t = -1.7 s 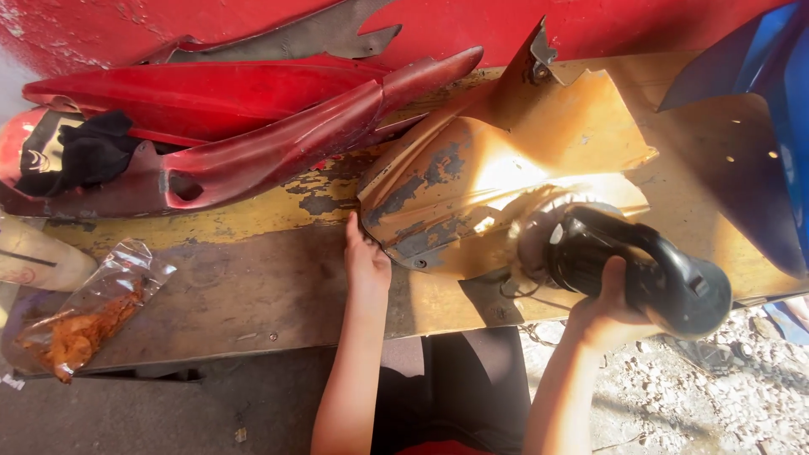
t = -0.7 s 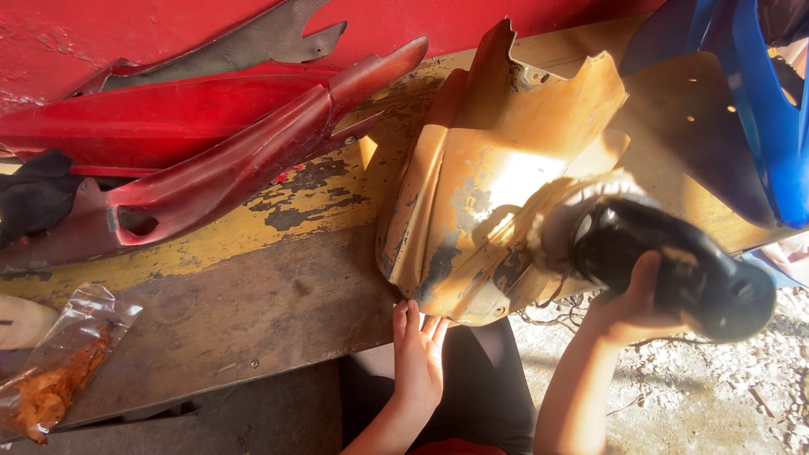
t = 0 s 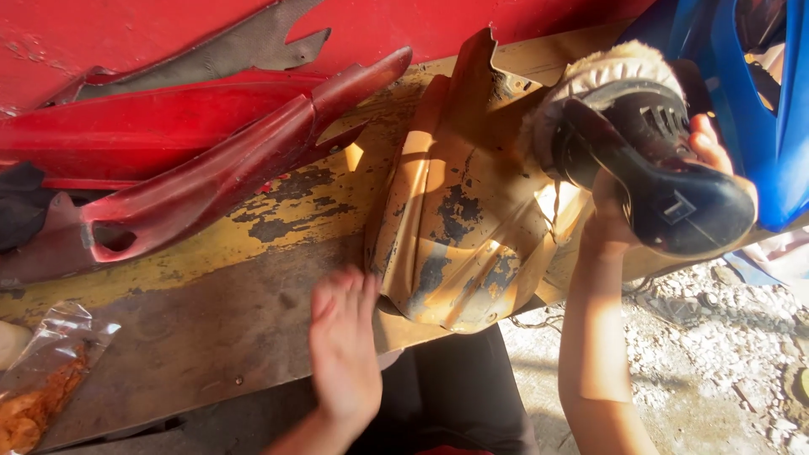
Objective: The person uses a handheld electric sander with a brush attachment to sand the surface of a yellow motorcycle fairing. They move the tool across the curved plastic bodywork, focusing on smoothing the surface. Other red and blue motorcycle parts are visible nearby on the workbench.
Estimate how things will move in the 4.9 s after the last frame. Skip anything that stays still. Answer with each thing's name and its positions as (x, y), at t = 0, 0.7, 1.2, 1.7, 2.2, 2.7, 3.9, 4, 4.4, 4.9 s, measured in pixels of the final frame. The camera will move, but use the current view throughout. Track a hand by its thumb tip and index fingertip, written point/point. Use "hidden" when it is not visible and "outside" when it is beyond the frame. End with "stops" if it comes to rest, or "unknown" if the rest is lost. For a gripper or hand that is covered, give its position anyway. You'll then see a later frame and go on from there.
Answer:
black electric sander with fluffy pad: (645, 152) (620, 185) (574, 193) (553, 194) (529, 186) (491, 164) (406, 136) (406, 139) (433, 139) (456, 148)
left hand: (330, 311)/(344, 285) (621, 187)/(595, 192) (517, 213)/(510, 208) (494, 223)/(477, 218) (462, 208)/(448, 204) (413, 173)/(406, 178) (340, 127)/(353, 122) (336, 131)/(350, 126) (359, 113)/(374, 132) (381, 118)/(403, 126)
right hand: (607, 137)/(706, 142) (607, 170)/(667, 198) (559, 202)/(610, 214) (546, 214)/(586, 217) (529, 202)/(558, 203) (478, 183)/(507, 173) (387, 167)/(408, 87) (390, 173)/(409, 90) (400, 167)/(444, 91) (426, 172)/(476, 100)

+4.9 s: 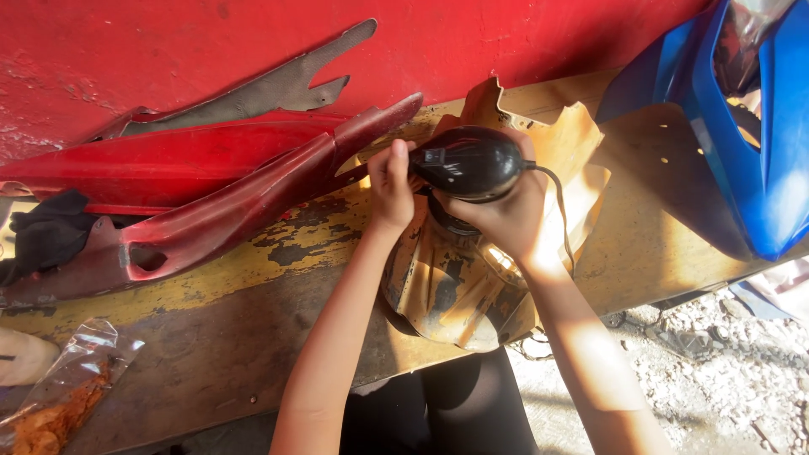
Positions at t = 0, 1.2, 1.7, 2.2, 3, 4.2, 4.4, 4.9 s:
black electric sander with fluffy pad: (468, 174) (609, 216) (579, 239) (543, 257) (527, 285) (483, 300) (503, 297) (463, 272)
left hand: (398, 146)/(418, 153) (575, 179)/(556, 194) (544, 209)/(529, 220) (498, 232)/(481, 240) (473, 271)/(459, 275) (424, 298)/(422, 300) (445, 293)/(437, 295) (399, 267)/(413, 264)
right hand: (441, 195)/(486, 132) (559, 220)/(609, 181) (538, 248)/(591, 209) (495, 266)/(570, 228) (489, 303)/(562, 256) (468, 309)/(512, 275) (474, 308)/(530, 267) (435, 302)/(469, 235)

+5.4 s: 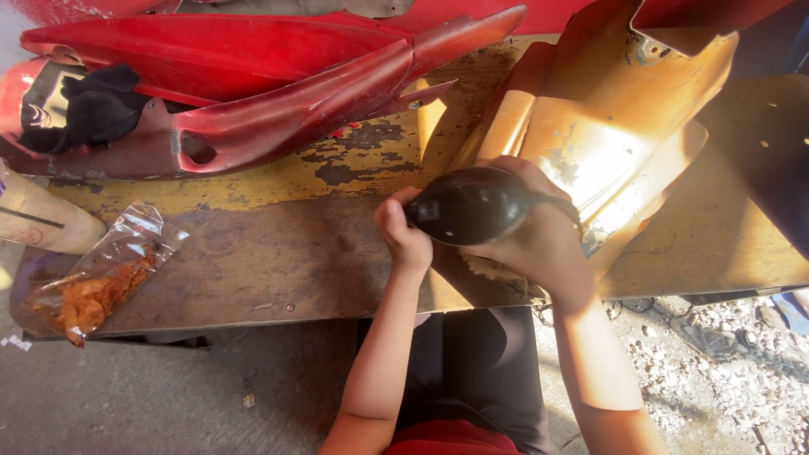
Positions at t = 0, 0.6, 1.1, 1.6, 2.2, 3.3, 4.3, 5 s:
black electric sander with fluffy pad: (473, 212) (463, 248) (542, 293) (596, 322) (642, 342) (744, 345) (735, 334) (740, 327)
yellow motorcycle fairing: (585, 152) (585, 152) (585, 152) (571, 156) (547, 151) (572, 173) stops
left hand: (393, 204)/(422, 201) (376, 255)/(413, 252) (450, 311)/(461, 280) (426, 193)/(444, 192) (457, 246)/(452, 230) (761, 290)/(715, 317) (698, 252)/(658, 294) (708, 242)/(671, 293)
right hand: (454, 239)/(484, 164) (448, 270)/(468, 209) (542, 304)/(569, 288) (609, 340)/(655, 343) (613, 335)/(704, 356) (703, 321)/(801, 341) (669, 317)/outside (669, 310)/(801, 340)

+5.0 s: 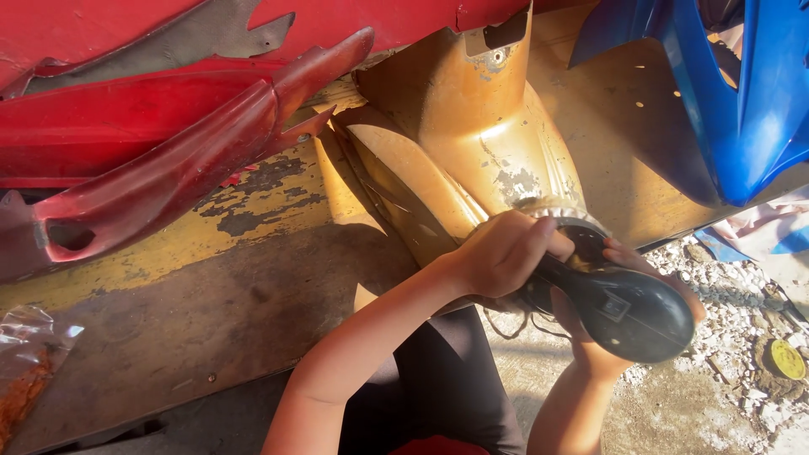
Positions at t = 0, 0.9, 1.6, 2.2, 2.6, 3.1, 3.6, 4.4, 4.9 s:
black electric sander with fluffy pad: (604, 288) (561, 234) (560, 200) (536, 152) (528, 144) (507, 154) (467, 153) (391, 142) (372, 151)
left hand: (551, 219)/(544, 269) (482, 161)/(525, 204) (485, 123)/(519, 167) (455, 78)/(492, 110) (445, 75)/(483, 110) (414, 95)/(458, 121) (372, 102)/(423, 124) (297, 120)/(354, 143) (289, 144)/(332, 170)
right hand: (553, 284)/(657, 286) (511, 239)/(613, 212) (513, 208)/(595, 168) (494, 165)/(584, 117) (486, 160)/(569, 109) (468, 177)/(548, 118) (435, 180)/(501, 105) (371, 178)/(397, 99) (365, 189)/(374, 103)

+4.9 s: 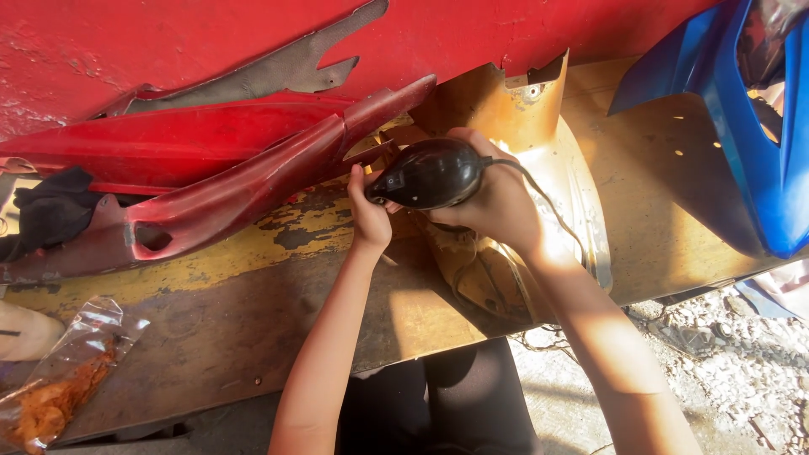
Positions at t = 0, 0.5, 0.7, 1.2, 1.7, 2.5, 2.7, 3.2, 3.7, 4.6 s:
black electric sander with fluffy pad: (432, 177) (491, 207) (493, 228) (524, 253) (552, 272) (570, 292) (615, 309) (629, 320) (644, 380) (720, 356)
yellow motorcycle fairing: (503, 190) (503, 190) (503, 190) (503, 190) (503, 190) (503, 190) (503, 190) (503, 190) (520, 203) (553, 200)
left hand: (353, 166)/(388, 192) (390, 188)/(431, 197) (394, 200)/(440, 218) (430, 217)/(454, 248) (464, 232)/(472, 263) (502, 248)/(503, 277) (552, 267)/(548, 294) (445, 171)/(447, 154) (444, 172)/(416, 122) (465, 229)/(417, 174)
right hand: (428, 211)/(446, 135) (467, 243)/(505, 170) (471, 260)/(515, 188) (501, 270)/(549, 222) (521, 280)/(584, 244) (557, 285)/(607, 276) (582, 309)/(655, 305) (608, 327)/(706, 319) (669, 399)/(676, 371) (700, 339)/(770, 352)

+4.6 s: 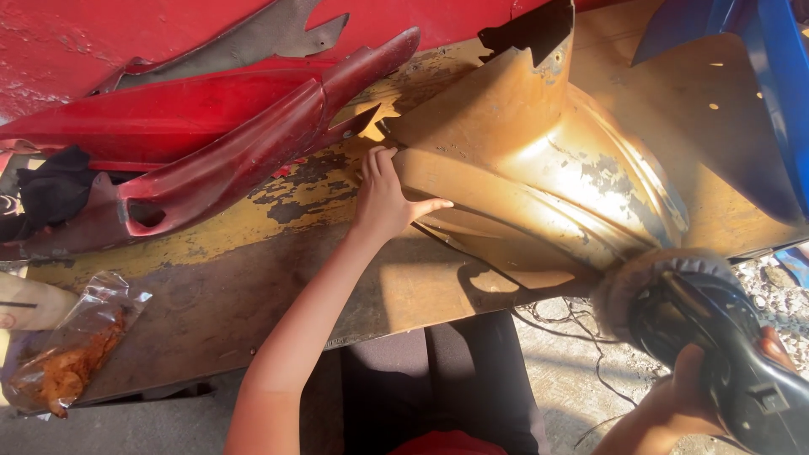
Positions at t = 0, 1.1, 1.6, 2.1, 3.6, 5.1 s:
black electric sander with fluffy pad: (710, 348) (749, 281) (761, 275) (749, 260) (679, 206) (587, 162)
yellow motorcycle fairing: (537, 171) (493, 158) stops
left hand: (446, 205)/(392, 148) outside/(779, 278) outside/(772, 244) (802, 235)/(776, 224) (680, 155)/(653, 168) (556, 111)/(569, 126)
right hand: (688, 329)/(772, 345) (722, 272)/outside (719, 248)/outside (704, 234)/(781, 228) (626, 195)/(750, 179) (540, 161)/(626, 127)

